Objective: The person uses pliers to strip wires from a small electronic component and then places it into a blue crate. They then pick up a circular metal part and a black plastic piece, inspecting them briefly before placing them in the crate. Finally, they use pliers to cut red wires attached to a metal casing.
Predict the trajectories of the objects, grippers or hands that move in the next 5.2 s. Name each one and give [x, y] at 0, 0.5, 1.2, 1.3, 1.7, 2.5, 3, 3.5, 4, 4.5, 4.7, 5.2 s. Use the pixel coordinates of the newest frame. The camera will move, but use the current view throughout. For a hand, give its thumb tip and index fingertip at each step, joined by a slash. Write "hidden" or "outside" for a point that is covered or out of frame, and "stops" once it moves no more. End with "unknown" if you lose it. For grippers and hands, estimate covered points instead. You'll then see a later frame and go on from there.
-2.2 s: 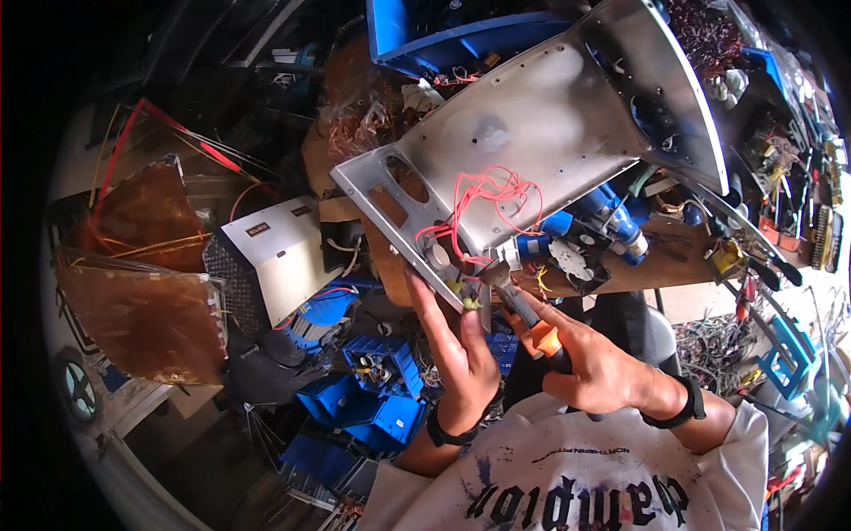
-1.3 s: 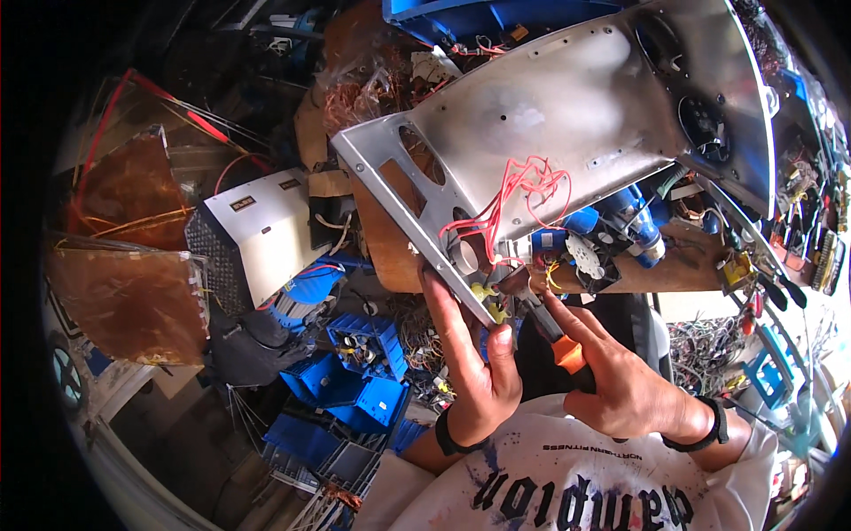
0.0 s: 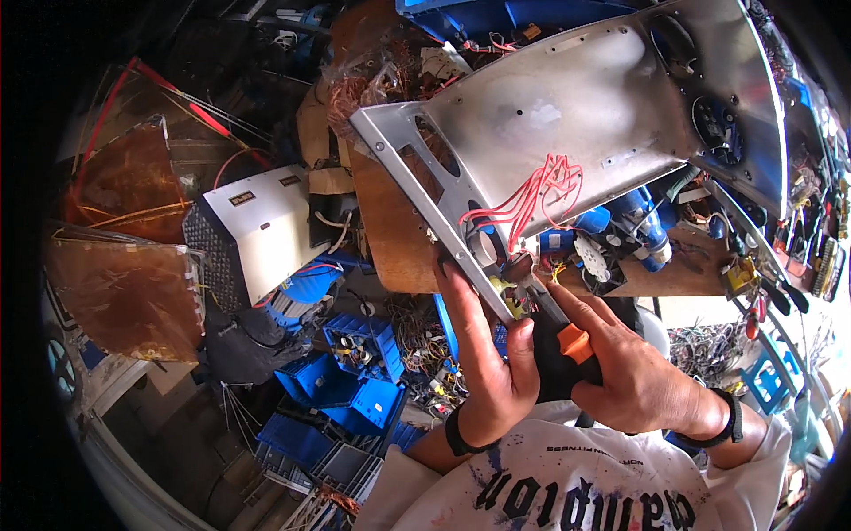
orange-handled cutting pliers: [560, 324] [563, 325] [560, 324] [557, 324] [558, 317] [553, 318] [556, 300] [563, 285] [637, 280] [685, 275] [728, 278] hidden
silver metal casing: [558, 125] [556, 124] [558, 125] [559, 124] [560, 122] [560, 124] [563, 127] [570, 139] [592, 136] stops
loose red wire: [560, 187] [560, 187] [560, 187] [560, 187] [560, 187] [560, 187] [560, 187] [560, 187] [560, 187] [598, 153] [615, 138] [760, 318]
left hand: [525, 321]/[444, 271] [518, 320]/[447, 272] [527, 321]/[451, 270] [524, 318]/[447, 270] [527, 321]/[453, 268] [587, 408]/[571, 342] [613, 376]/[595, 336] [619, 350]/[594, 320] [633, 409]/[613, 361] [634, 174]/[591, 157] [630, 117]/[614, 125] [732, 490]/[784, 458]
right hand: [582, 389]/[563, 285] [592, 382]/[565, 284] [574, 372]/[568, 298] [558, 369]/[563, 314] [561, 341]/[560, 295] [548, 358]/[554, 308] [533, 344]/[546, 310] [539, 333]/[543, 316] [612, 322]/[607, 299] [668, 305]/[658, 273] [705, 316]/[700, 287] unknown

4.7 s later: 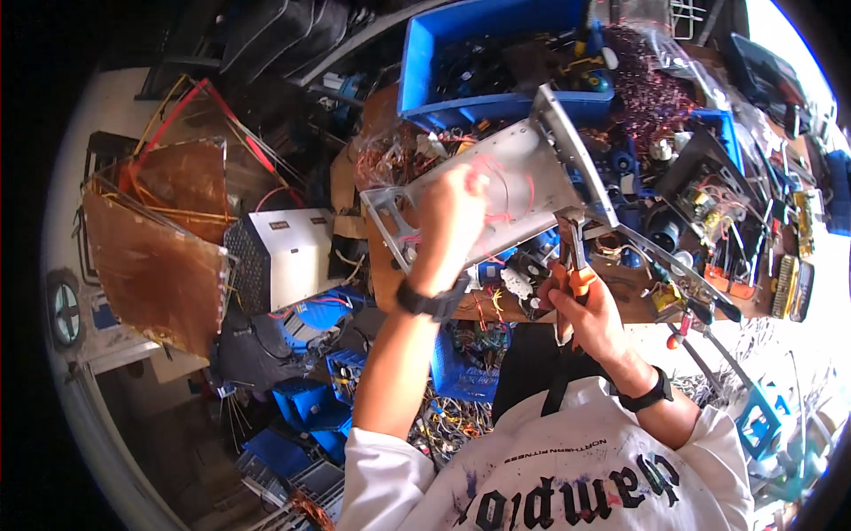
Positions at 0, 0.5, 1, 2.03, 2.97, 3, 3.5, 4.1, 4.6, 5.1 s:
orange-handled cutting pliers: [572, 268] [576, 277] [609, 339] [757, 472] [749, 473] [746, 474] [771, 481] [609, 292] [495, 273] [503, 259]
loose red wire: [497, 192] [493, 239] [544, 224] [737, 459] [750, 447] [746, 450] hidden hidden hidden hidden
left hand: [477, 179]/[478, 184] [448, 296]/[445, 260] [488, 378]/[490, 339] [366, 249]/[362, 231] [346, 247]/[340, 236] [349, 246]/[344, 235] [352, 253]/[343, 236] [385, 292]/[376, 271] [390, 287]/[378, 271] [444, 298]/[438, 282]
right hand: [552, 294]/[549, 275] [515, 309]/[513, 288] [563, 394]/[597, 350] [751, 466]/[755, 462] [752, 458]/[752, 458] [751, 467]/[751, 467] [779, 470]/[786, 458] [584, 312]/[597, 281] [484, 300]/[495, 300] [484, 285]/[481, 274]

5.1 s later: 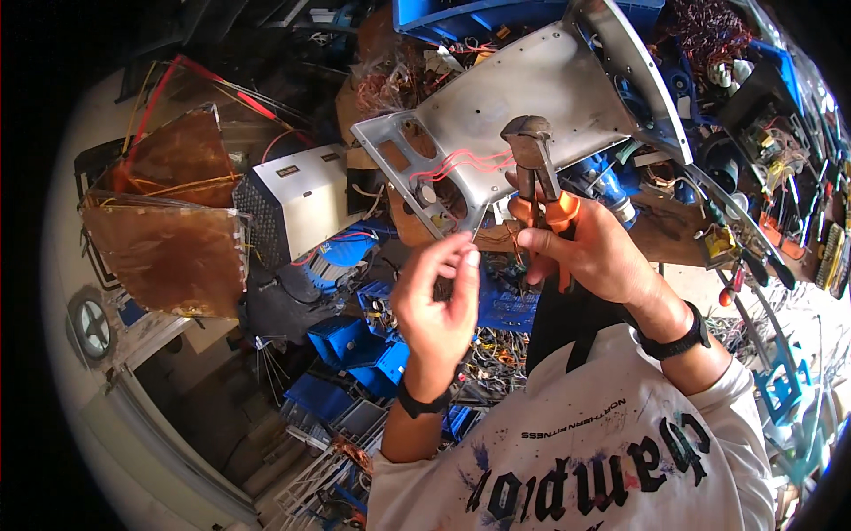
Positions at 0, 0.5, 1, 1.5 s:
orange-handled cutting pliers: [545, 199] [518, 199] [530, 229] [521, 260]
left hand: [471, 255]/[462, 235] [495, 280]/[535, 278] [503, 293]/[533, 307] [418, 234]/[421, 216]
right hand: [522, 236]/[517, 218] [513, 246]/[502, 229] [565, 279]/[509, 236] [545, 295]/[517, 259]

